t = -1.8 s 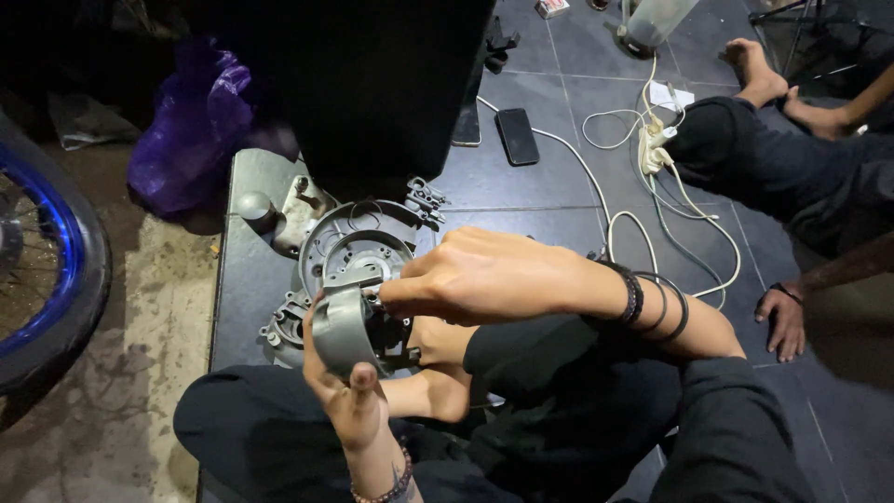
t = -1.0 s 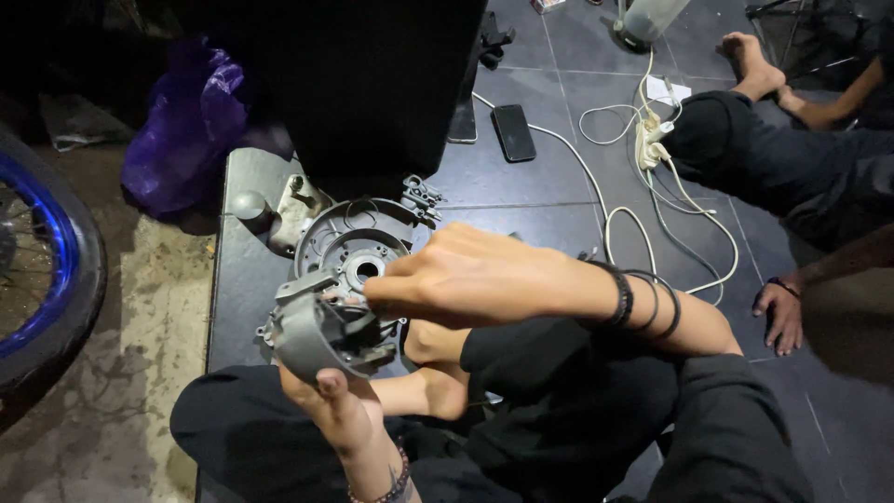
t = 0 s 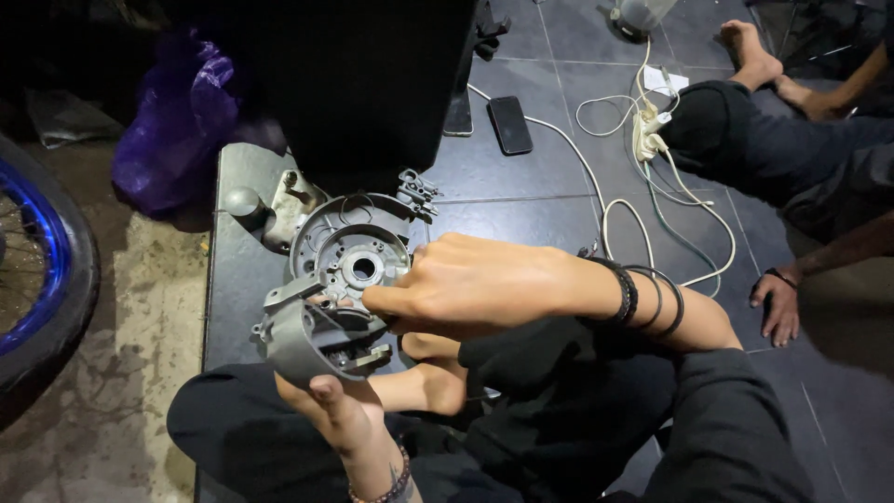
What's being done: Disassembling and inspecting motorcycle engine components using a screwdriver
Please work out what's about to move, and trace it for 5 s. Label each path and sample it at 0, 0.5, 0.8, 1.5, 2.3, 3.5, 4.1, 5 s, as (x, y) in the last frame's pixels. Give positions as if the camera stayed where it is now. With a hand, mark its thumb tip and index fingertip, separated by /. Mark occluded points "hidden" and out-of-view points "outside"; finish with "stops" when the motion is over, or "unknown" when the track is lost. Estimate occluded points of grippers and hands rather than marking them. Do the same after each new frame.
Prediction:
gray metal gear selector housing: (321, 335) (287, 353) (297, 345) (300, 344) (310, 342) (322, 323) (303, 335) (309, 324)
long gray cleaning brush: (384, 324) (394, 330) (384, 329) (377, 324) (378, 323) hidden (402, 303) (380, 273)
left hand: (316, 389)/(285, 341) (270, 406)/(259, 327) (282, 395)/(282, 312) (285, 406)/(263, 365) (297, 394)/(270, 353) (319, 382)/(302, 314) (298, 380)/(261, 320) (311, 372)/(284, 336)
right hand: (415, 323)/(407, 300) (414, 336)/(431, 304) (418, 335)/(415, 312) (408, 318)/(406, 302) (422, 340)/(423, 315) (412, 320)/(373, 300) (425, 317)/(411, 299) (394, 279)/(384, 265)

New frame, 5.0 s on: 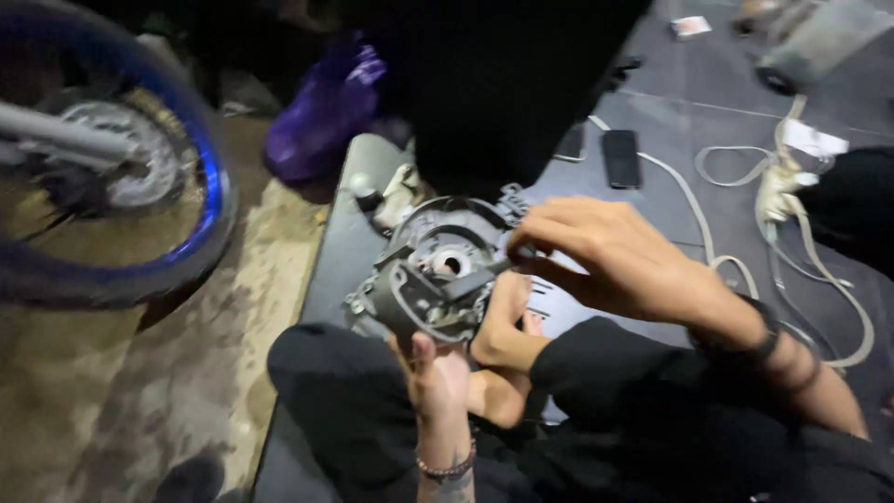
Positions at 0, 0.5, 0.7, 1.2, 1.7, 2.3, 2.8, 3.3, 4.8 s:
gray metal gear selector housing: (426, 298) (448, 289) (443, 292) (453, 289) (450, 298) (439, 305) (444, 305) (442, 311) (467, 335)
long gray cleaning brush: (517, 260) (557, 246) (569, 247) (590, 212) (573, 232) (560, 247) (551, 265) (557, 268) (585, 240)
left hand: (420, 339)/(402, 302) (470, 331)/(420, 279) (468, 327)/(420, 269) (480, 324)/(421, 262) (495, 326)/(408, 276) (463, 345)/(405, 278) (472, 339)/(425, 264) (481, 343)/(430, 271) (491, 377)/(461, 284)
right hand: (527, 269)/(524, 253) (548, 302)/(544, 291) (541, 300)/(542, 287) (547, 278)/(558, 254) (548, 293)/(532, 266) (516, 323)/(538, 276) (531, 285)/(544, 268) (524, 290)/(553, 272) (567, 249)/(585, 260)

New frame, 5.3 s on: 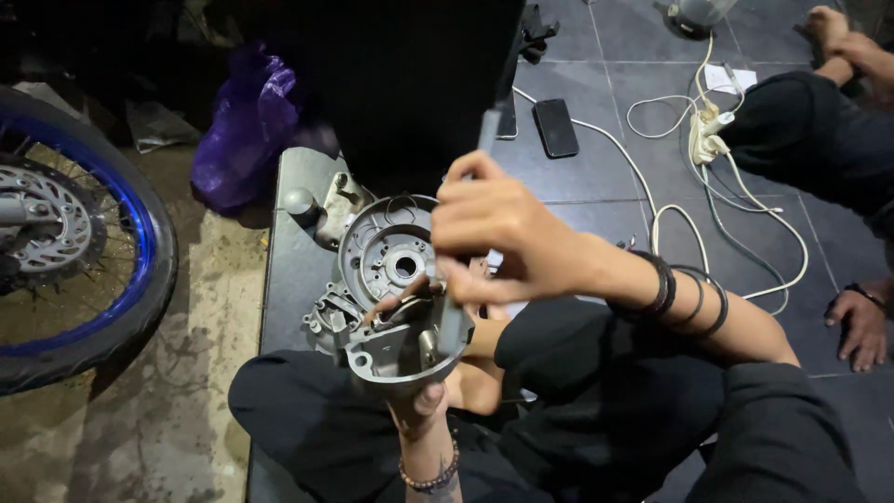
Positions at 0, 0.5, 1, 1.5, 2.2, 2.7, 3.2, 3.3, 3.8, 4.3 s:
gray metal gear selector housing: (407, 347) (394, 349) (384, 366) (360, 356) (358, 352) (375, 359) (361, 363) (347, 357) (341, 377) (336, 394)
long gray cleaning brush: (469, 235) (474, 253) (490, 210) (473, 190) (423, 280) (439, 316) (435, 317) (438, 313) (444, 341) (474, 354)
left hand: (428, 383)/(384, 297) (435, 380)/(377, 300) (437, 382)/(363, 313) (404, 368)/(339, 307) (382, 439)/(345, 364) (356, 408)/(357, 328) (340, 412)/(341, 310) (335, 410)/(326, 313) outside/(348, 418) outside/(364, 458)
right hand: (448, 267)/(469, 269) (460, 246)/(483, 254) (452, 237)/(477, 249) (419, 218)/(449, 216) (429, 366)/(421, 288) (467, 392)/(364, 315) (451, 373)/(383, 309) (422, 335)/(390, 301) (422, 331)/(399, 318) (427, 358)/(390, 337)

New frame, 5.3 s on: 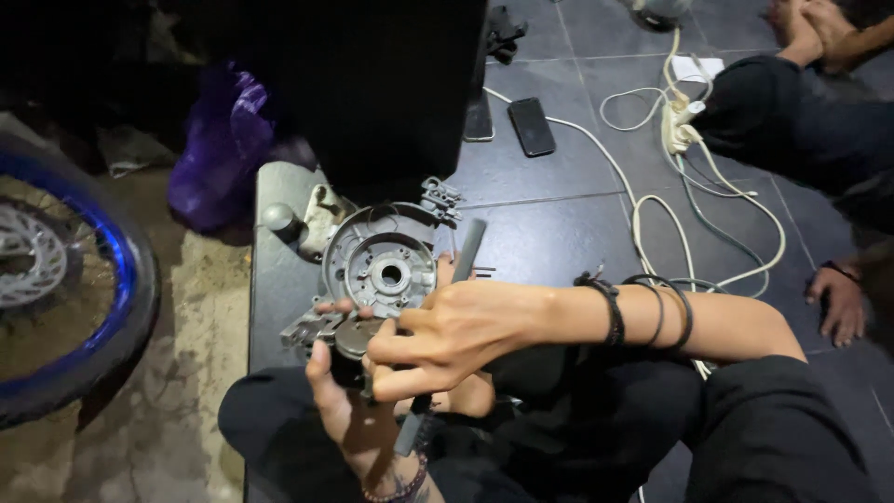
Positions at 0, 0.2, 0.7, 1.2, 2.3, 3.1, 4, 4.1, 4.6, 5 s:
gray metal gear selector housing: (349, 352) (367, 345) (356, 351) (357, 350) (329, 356) (372, 344) (377, 359) (368, 362) (361, 357) (354, 349)
long gray cleaning brush: (439, 338) (446, 337) (451, 327) (452, 322) (397, 247) (458, 225) (470, 292) (463, 297) (456, 317) (449, 309)
left hand: (323, 348)/(326, 307) (331, 341)/(334, 305) (332, 347)/(326, 306) (327, 347)/(327, 307) (381, 371)/(320, 342) (417, 385)/(338, 315) (398, 388)/(335, 323) (384, 390)/(338, 324) (329, 398)/(337, 341) (317, 391)/(356, 330)
right hand: (397, 351)/(396, 362) (404, 354)/(389, 354) (410, 345)/(374, 354) (402, 352)/(389, 344) (394, 336)/(360, 248) (394, 260)/(417, 237) (433, 335)/(446, 317) (446, 349)/(422, 322) (439, 351)/(426, 339) (421, 346)/(416, 336)

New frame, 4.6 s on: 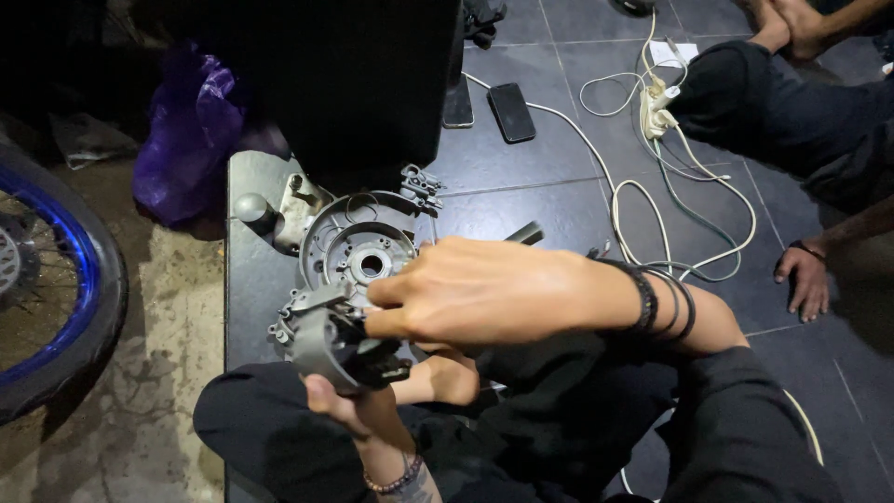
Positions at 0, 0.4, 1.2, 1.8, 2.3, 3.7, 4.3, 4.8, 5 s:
gray metal gear selector housing: (342, 344) (335, 336) (319, 352) (320, 351) (341, 342) (352, 350) (343, 350) (344, 357) (334, 362)
long gray cleaning brush: (436, 296) (429, 288) (366, 282) (387, 301) (380, 279) (389, 271) (384, 278) (384, 273) (386, 310)
left hand: (310, 386)/(318, 329) (298, 379)/(337, 317) (253, 380)/(303, 299) (269, 371)/(306, 308) (316, 366)/(289, 324) (281, 357)/(327, 300) (280, 360)/(330, 307) (286, 368)/(332, 318) (288, 369)/(321, 317)
right hand: (419, 331)/(406, 319) (401, 327)/(396, 317) (361, 306)/(355, 289) (389, 342)/(370, 330) (376, 323)/(366, 305) (396, 307)/(386, 306) (378, 314)/(385, 305) (376, 313)/(375, 306) (388, 361)/(380, 346)

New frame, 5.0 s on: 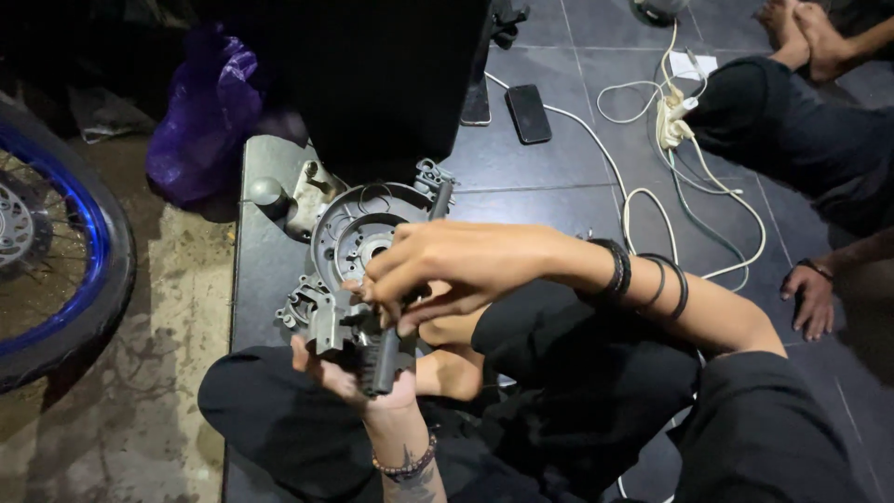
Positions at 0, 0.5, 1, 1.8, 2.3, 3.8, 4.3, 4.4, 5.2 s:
gray metal gear selector housing: (352, 338) (351, 338) (349, 340) (336, 352) (349, 343) (377, 344) (361, 385) (344, 388) (236, 432)
long gray cleaning brush: (412, 288) (410, 289) (406, 272) (416, 291) (424, 285) (440, 287) (420, 354) (405, 358) (409, 264)
left hand: (307, 341)/(341, 292) (323, 353)/(324, 305) (329, 372)/(296, 335) (282, 377)/(326, 306) (304, 361)/(343, 295) (321, 342)/(380, 289) (283, 417)/(347, 317) (273, 439)/(317, 327) (101, 485)/(172, 369)
right hand: (411, 338)/(404, 323) (403, 333)/(399, 317) (395, 313)/(388, 297) (402, 330)/(384, 319) (414, 328)/(407, 312) (426, 317)/(423, 312) (433, 377)/(421, 359) (417, 389)/(412, 360) (402, 306)/(407, 289)

